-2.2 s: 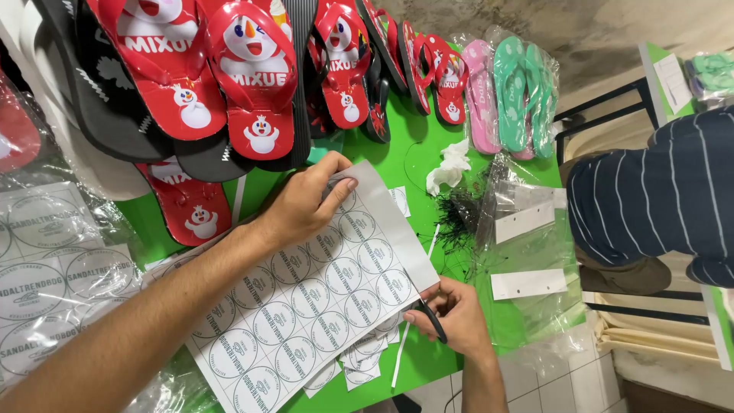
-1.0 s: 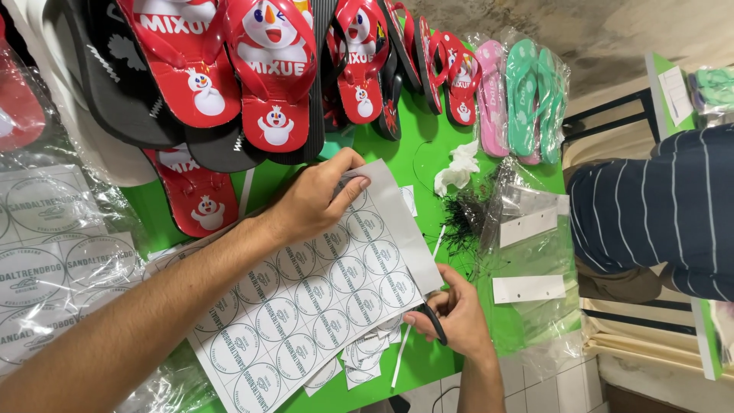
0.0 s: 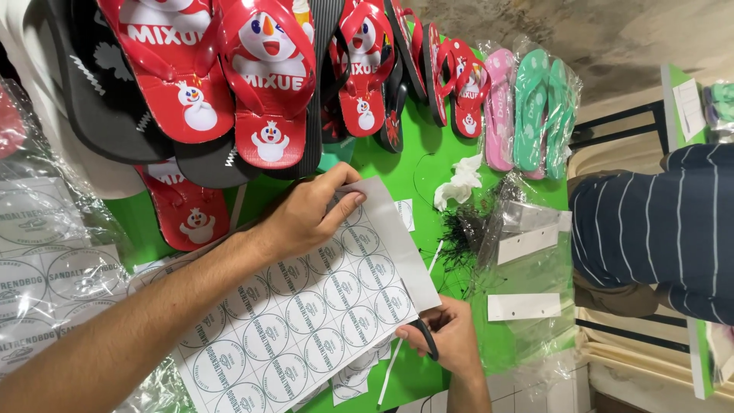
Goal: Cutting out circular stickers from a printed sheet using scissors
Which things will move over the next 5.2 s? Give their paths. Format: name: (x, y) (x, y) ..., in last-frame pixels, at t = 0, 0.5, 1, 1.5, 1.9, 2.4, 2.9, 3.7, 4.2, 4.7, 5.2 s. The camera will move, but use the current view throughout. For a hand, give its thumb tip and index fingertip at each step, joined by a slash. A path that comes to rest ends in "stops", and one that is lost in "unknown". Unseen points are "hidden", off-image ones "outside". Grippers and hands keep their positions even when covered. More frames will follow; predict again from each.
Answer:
printed sheet of circular stickers: (297, 309) (302, 307) (307, 299) (306, 300) (307, 301) (309, 295) (308, 298) (304, 294) (305, 297) (300, 298) (298, 299)
right hand: (397, 331)/(415, 331) (401, 331)/(419, 328) (401, 334)/(422, 324) (401, 334)/(422, 324) (402, 334)/(418, 322) (402, 331)/(422, 322) (405, 326)/(414, 319) (397, 331)/(424, 322) (404, 330)/(416, 313) (408, 334)/(417, 322) (405, 332)/(430, 326)

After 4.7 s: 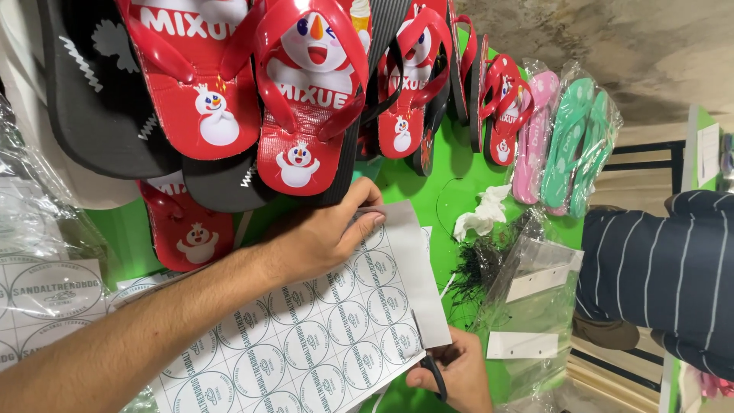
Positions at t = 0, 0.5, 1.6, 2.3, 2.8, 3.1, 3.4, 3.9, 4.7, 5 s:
printed sheet of circular stickers: (304, 335) (301, 337) (311, 334) (322, 337) (322, 336) (321, 337) (321, 338) (319, 335) stops
black-handled scissors: (428, 359) (428, 358) (421, 354) (417, 352) (417, 350) (416, 350) (418, 350) (418, 353) (428, 363) (470, 393)
right hand: (410, 376)/(418, 358) (406, 373)/(431, 365) (400, 368)/(430, 368) (394, 366)/(415, 362) (393, 364)/(411, 354) (392, 365)/(410, 356) (393, 364)/(409, 351) (392, 366)/(413, 355) (408, 389)/(412, 332) outside/(468, 355)

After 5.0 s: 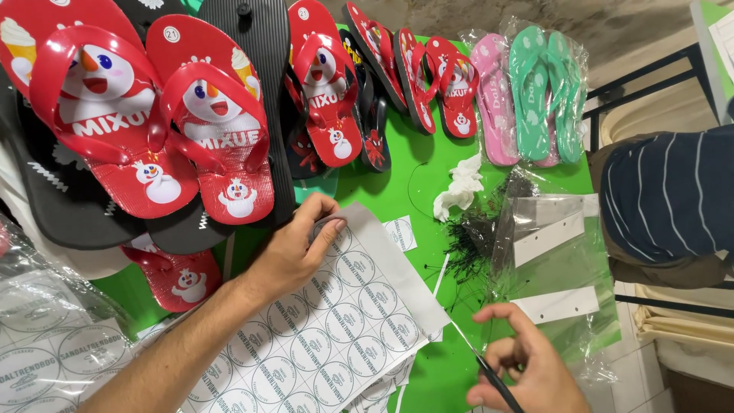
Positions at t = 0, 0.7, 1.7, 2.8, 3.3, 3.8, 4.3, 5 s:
black-handled scissors: (479, 361) (437, 343) (423, 338) (421, 331) (421, 329) stops
right hand: (463, 399)/(471, 325) (427, 381)/(432, 352) (416, 369)/(406, 342) (406, 356)/(402, 330) (405, 350)/(401, 326) stops

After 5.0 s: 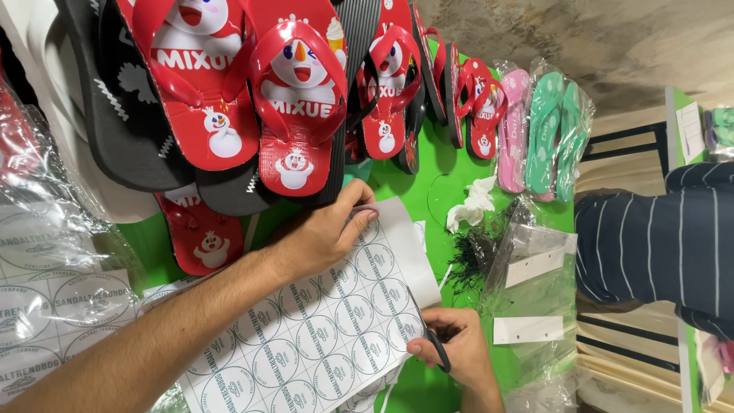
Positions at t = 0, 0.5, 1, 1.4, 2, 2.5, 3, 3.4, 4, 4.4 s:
right hand: (407, 348)/(410, 329) (409, 345)/(407, 325) (405, 343)/(408, 325) (405, 341)/(407, 327) (404, 341)/(406, 326) (404, 339)/(407, 325) (402, 340)/(412, 325) (402, 339)/(406, 321) stops

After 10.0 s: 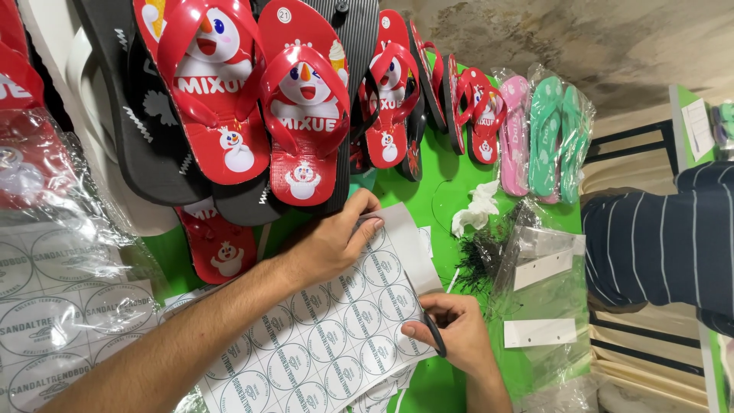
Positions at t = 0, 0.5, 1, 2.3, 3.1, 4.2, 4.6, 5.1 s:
right hand: (402, 329)/(413, 322) (402, 329)/(408, 318) (400, 328)/(407, 318) (400, 323)/(407, 312) (399, 320)/(408, 311) (397, 319)/(407, 311) (396, 317)/(405, 310) (397, 317)/(401, 306)

